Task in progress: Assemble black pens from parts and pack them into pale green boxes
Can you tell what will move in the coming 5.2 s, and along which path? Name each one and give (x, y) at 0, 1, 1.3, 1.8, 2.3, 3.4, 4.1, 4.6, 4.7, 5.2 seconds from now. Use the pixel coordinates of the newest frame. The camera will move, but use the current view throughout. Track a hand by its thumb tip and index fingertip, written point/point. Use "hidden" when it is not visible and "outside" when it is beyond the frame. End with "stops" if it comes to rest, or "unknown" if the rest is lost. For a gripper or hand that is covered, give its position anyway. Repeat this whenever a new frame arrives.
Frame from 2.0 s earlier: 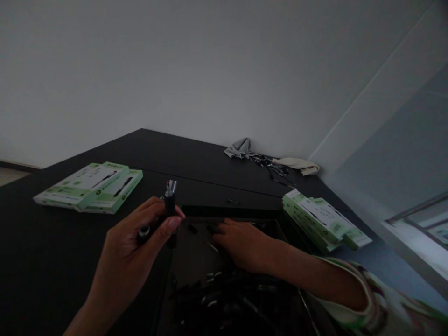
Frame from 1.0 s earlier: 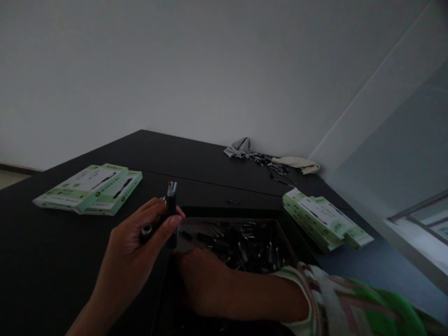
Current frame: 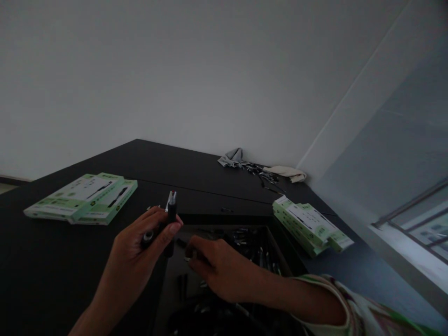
bunch of black pen barrels: (170, 219) (180, 226) (201, 252) (204, 251) (206, 255) (205, 257) (200, 250) (180, 226) (180, 223) (180, 220)
silver pen tip: (188, 259) (218, 239) (234, 214) (227, 247) hidden (232, 248) hidden hidden hidden hidden
left hand: (178, 224)/(179, 225) (190, 232)/(190, 236) (211, 265)/(211, 271) (204, 275)/(204, 252) (211, 270)/(217, 251) (206, 271)/(210, 249) (202, 261)/(203, 247) (183, 232)/(184, 232) (184, 229)/(185, 229) (187, 227)/(186, 226)
right hand: (193, 262)/(186, 260) (217, 236)/(216, 234) (233, 223)/(235, 218) (233, 260)/(228, 255) (225, 256)/(237, 263) (234, 260)/(230, 256) (253, 234)/(245, 242) (322, 267)/(329, 281) (319, 274)/(325, 285) unknown

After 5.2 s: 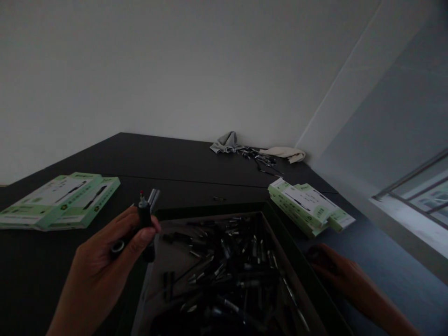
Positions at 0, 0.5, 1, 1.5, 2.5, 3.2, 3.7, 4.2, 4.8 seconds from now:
left hand: (153, 230)/(155, 228) (146, 223)/(152, 224) (147, 228)/(156, 231) (147, 227)/(156, 231) (146, 226)/(153, 228) stops

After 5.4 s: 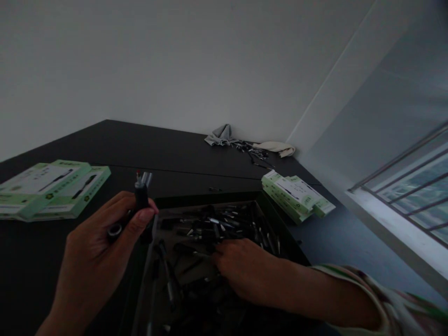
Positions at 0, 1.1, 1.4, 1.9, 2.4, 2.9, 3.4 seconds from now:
bunch of black pen barrels: (142, 203) (146, 205) (149, 206) (155, 213) (171, 233) (176, 239) (177, 237)
silver pen tip: hidden hidden hidden hidden (221, 218) (216, 209) (206, 215)
left hand: (148, 211)/(153, 209) (155, 212)/(158, 212) (159, 215)/(161, 217) (165, 220)/(168, 221) (180, 241)/(184, 241) (183, 251)/(188, 241) (185, 247)/(187, 248)
right hand: (228, 273)/(221, 273) (227, 280)/(225, 279) (220, 284)/(211, 280) (224, 287)/(211, 287) (211, 238)/(217, 223) (201, 227)/(213, 217) (194, 234)/(202, 223)

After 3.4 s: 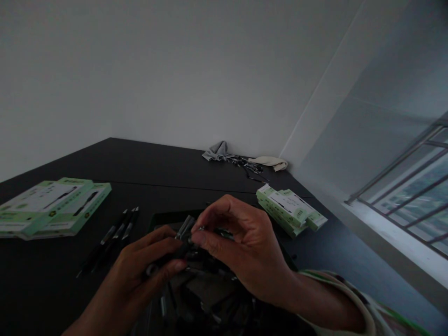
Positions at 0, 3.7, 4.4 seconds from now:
bunch of black pen barrels: (176, 250) (189, 266) (186, 264)
silver pen tip: (201, 228) hidden (215, 261)
left hand: (182, 260)/(184, 260) (187, 285)/(195, 263) (184, 285)/(188, 258)
right hand: (191, 243)/(197, 234) (213, 279)/(221, 278) (201, 285)/(214, 266)

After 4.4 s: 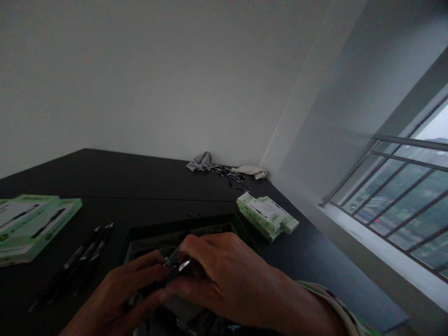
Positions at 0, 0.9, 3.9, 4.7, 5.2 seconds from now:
bunch of black pen barrels: (160, 276) (160, 275) (154, 269) (152, 258) (123, 274)
silver pen tip: (184, 266) hidden (165, 243) (153, 218) (99, 243)
left hand: (156, 298)/(163, 270) (165, 295)/(171, 275) (165, 274)/(161, 274) (159, 259)/(157, 251) (124, 264)/(122, 253)
right hand: (168, 288)/(184, 271) (177, 274)/(186, 276) (217, 243)/(220, 237) (160, 303)/(165, 298) (149, 335)/outside

